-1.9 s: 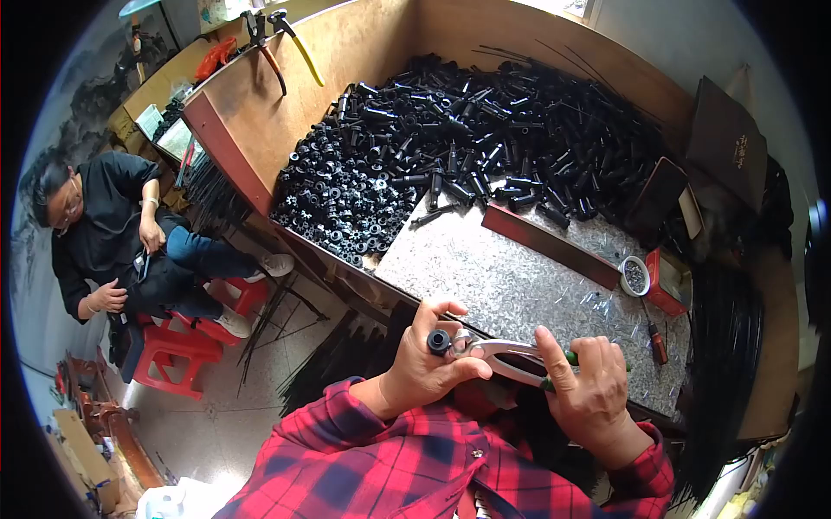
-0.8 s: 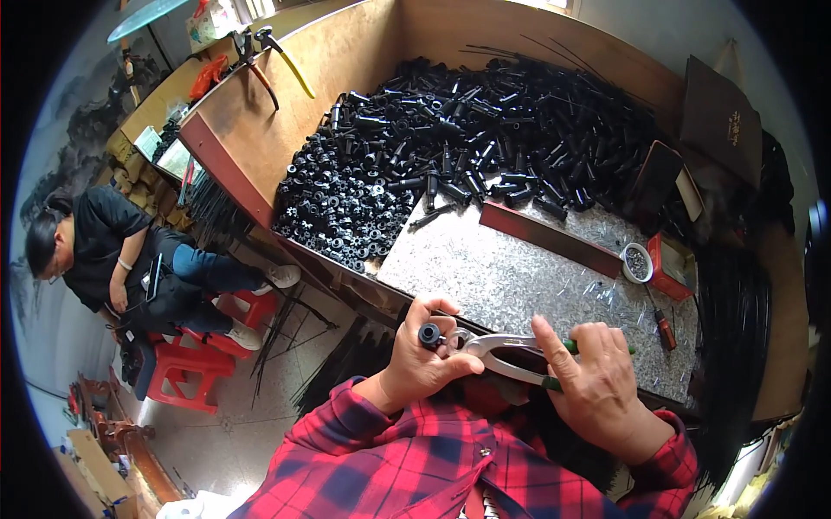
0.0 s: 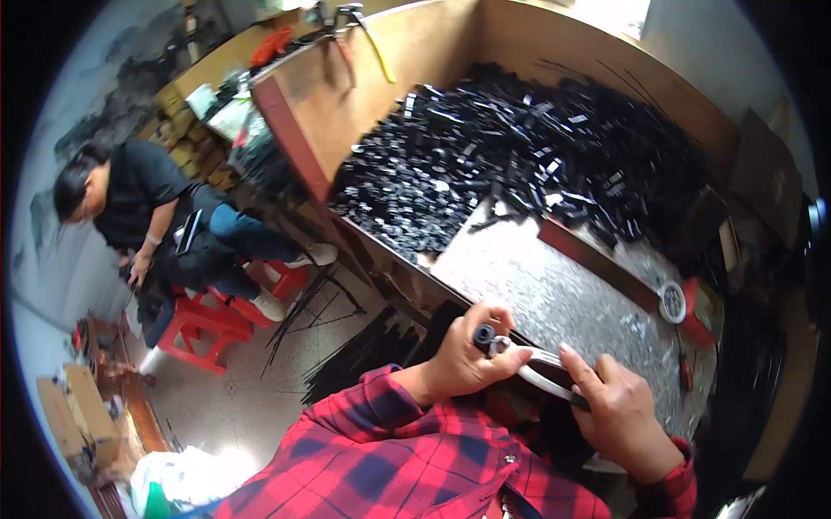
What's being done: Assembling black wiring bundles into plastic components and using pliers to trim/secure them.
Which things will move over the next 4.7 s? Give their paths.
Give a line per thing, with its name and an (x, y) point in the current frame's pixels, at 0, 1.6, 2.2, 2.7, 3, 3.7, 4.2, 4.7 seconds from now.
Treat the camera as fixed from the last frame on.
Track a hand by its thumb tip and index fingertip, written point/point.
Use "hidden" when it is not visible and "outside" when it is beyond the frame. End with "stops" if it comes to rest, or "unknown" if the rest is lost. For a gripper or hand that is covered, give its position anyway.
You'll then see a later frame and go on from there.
green-handled pliers: (552, 375) (620, 316) (623, 320) stops
black rib bundle with plastic hub: (484, 337) (329, 348) (355, 351) (364, 346) (360, 338) (340, 326) (334, 312) (319, 327)
left hand: (526, 355)/(510, 323) (332, 298)/(335, 306) (362, 311)/(362, 316) (371, 335)/(366, 324) (358, 321)/(352, 310) (329, 310)/(324, 304) (328, 305)/(320, 299) (284, 293)/(279, 287)
right hand: (584, 400)/(569, 353) (622, 338)/(638, 313) (625, 341)/(639, 315) (622, 343)/(637, 314) (621, 344)/(638, 314) (622, 347)/(638, 316) stops

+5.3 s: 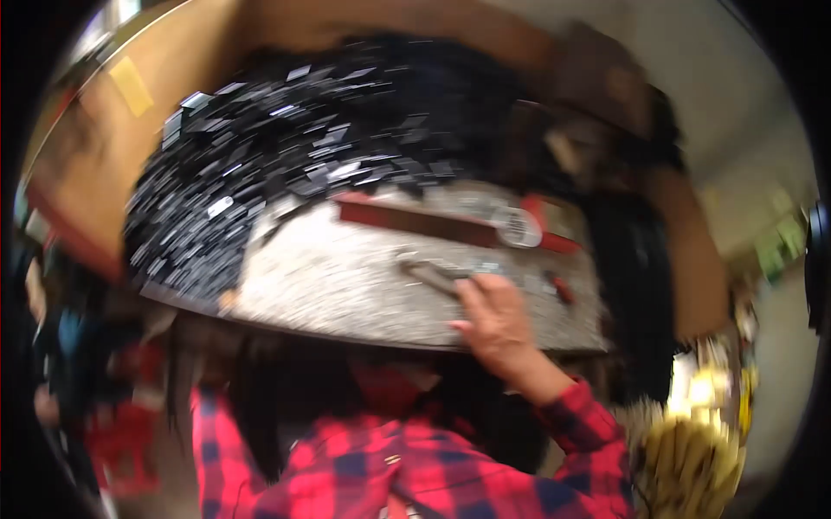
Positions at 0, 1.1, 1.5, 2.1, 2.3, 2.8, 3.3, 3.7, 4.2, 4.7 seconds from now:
green-handled pliers: (452, 282) (452, 285) (452, 285) (452, 285) (452, 285) (452, 285) (452, 285) (452, 285) (452, 285) (496, 301)
bundle of thin black ribs: hidden (619, 276) (611, 281) (637, 278) (646, 276) (690, 240) (638, 176) (459, 132) (353, 170) (373, 170)
left hand: (224, 361)/(220, 346) (330, 375)/(328, 343) (331, 389)/(333, 357) (329, 396)/(331, 366) (333, 396)/(336, 367) (339, 398)/(343, 374) (455, 338)/(447, 279) (514, 238)/(470, 142) (359, 185)/(376, 169) (399, 197)/(420, 179)
right hand: (453, 321)/(457, 283) (618, 298)/(625, 297) (616, 300)/(622, 306) (649, 296)/(658, 297) (657, 292)/(665, 291) (692, 264)/(697, 265) (664, 219)/(671, 218) (522, 213)/(542, 184) (451, 324)/(446, 290) (490, 314)/(498, 287)

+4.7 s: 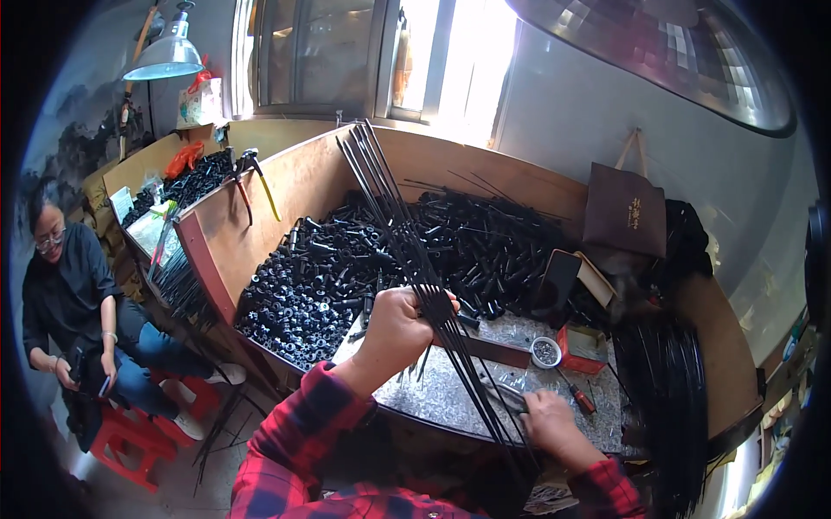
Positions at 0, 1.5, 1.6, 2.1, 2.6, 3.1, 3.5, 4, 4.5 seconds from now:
green-handled pliers: (522, 405) (545, 385) stops
bundle of thin black ribs: (432, 298) (453, 381) (451, 381) (450, 384) (454, 378) (452, 385) (455, 381) (457, 376) (456, 374)
left hand: (445, 314)/(457, 305) (441, 436)/(462, 401) (440, 433)/(461, 400) (439, 429)/(464, 402) (450, 444)/(469, 403) (449, 432)/(467, 393) (452, 441)/(469, 393) stops
right hand: (517, 415)/(525, 395) (453, 466)/(461, 452) (452, 457)/(460, 443) (452, 448)/(456, 437) (522, 399)/(526, 387) (583, 348)/(584, 338) (588, 349)/(591, 344) (501, 343)/(492, 332) (495, 341)/(490, 334)

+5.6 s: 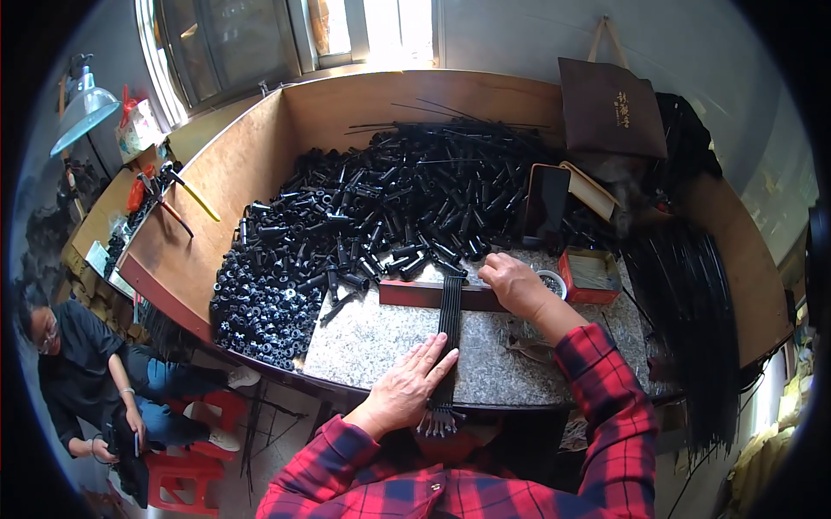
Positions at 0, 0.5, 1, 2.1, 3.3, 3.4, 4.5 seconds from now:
left hand: (432, 388)/(455, 350) (439, 406)/(452, 349) (452, 419)/(457, 352) (440, 405)/(459, 356) (439, 386)/(459, 356) stops
right hand: (491, 280)/(486, 277) (488, 284)/(488, 282) (481, 277)/(473, 272) (537, 264)/(523, 253) (492, 281)/(488, 278) (492, 281)/(488, 279) (483, 279)/(473, 271)

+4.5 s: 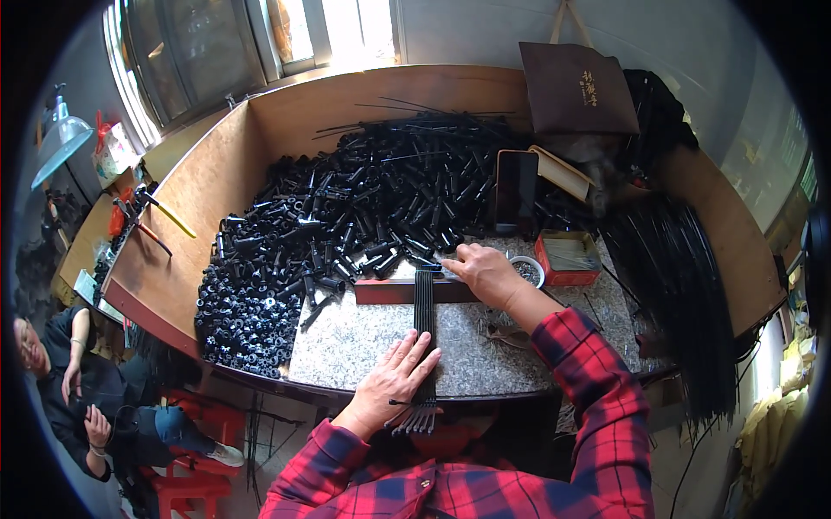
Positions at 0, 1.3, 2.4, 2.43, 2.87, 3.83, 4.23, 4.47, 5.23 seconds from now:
bundle of thin black ribs: (423, 333) (425, 332) (388, 362) (389, 360) (401, 351) (404, 347) (403, 348) (400, 350) (460, 337)
thin metal wire: hidden hidden hidden hidden (532, 319) (470, 369) (457, 390) (410, 404) hidden
left hand: (420, 379)/(439, 349) (422, 388)/(439, 348) (435, 450)/(461, 387) (437, 446)/(460, 391) (436, 395)/(441, 374) (443, 389)/(449, 367) (451, 409)/(456, 380) (454, 420)/(454, 385) (442, 403)/(443, 346)
right hand: (458, 270)/(448, 264) (456, 270)/(440, 262) (582, 252)/(590, 246) (583, 251)/(592, 245) (526, 292)/(521, 286) (512, 365)/(484, 356) (501, 387)/(470, 386) (469, 407)/(440, 393) (465, 275)/(457, 246)

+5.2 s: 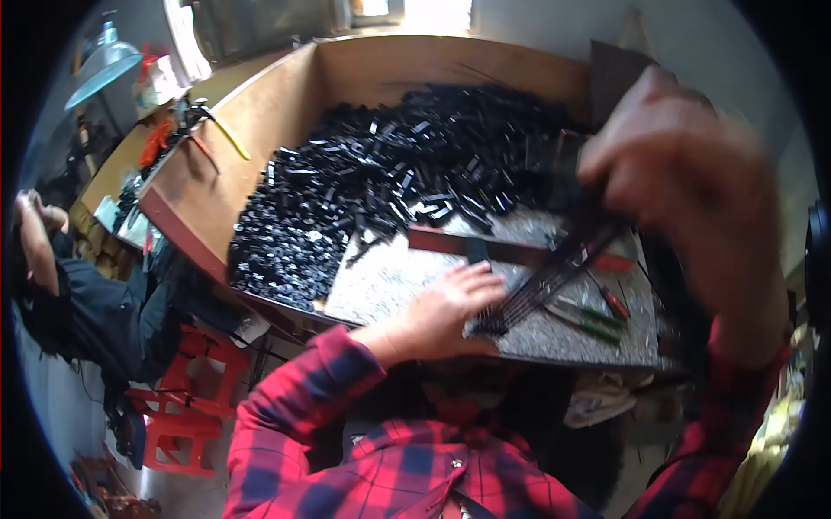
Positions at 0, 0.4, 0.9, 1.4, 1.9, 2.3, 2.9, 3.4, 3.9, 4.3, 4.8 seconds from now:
bundle of thin black ribs: (552, 275) (516, 269) (442, 314) (598, 285) (518, 337) (521, 333) (497, 333) (489, 359) (485, 364) stops
small black plastic hub: hidden hidden hidden hidden hidden hidden hidden hidden (399, 215) (460, 275) (464, 277)
left hand: (493, 355)/(507, 297) (528, 286)/(518, 281) (415, 288)/(429, 290) (502, 415)/(520, 404) (474, 373)/(495, 353) (536, 329)/(540, 244) (541, 411)/(556, 290) (346, 209)/(345, 192) (400, 217)/(400, 205) (461, 273)/(465, 259) (463, 274)/(469, 258)
right hand: (623, 184)/(616, 164) (665, 173)/(656, 146) (500, 338)/(466, 327) (638, 238)/(598, 261) (483, 367)/(487, 369) (471, 385)/(465, 370) (485, 367)/(483, 349) (491, 334)/(485, 337) (491, 335)/(487, 342) (480, 337)/(474, 344) (480, 334)/(477, 343)

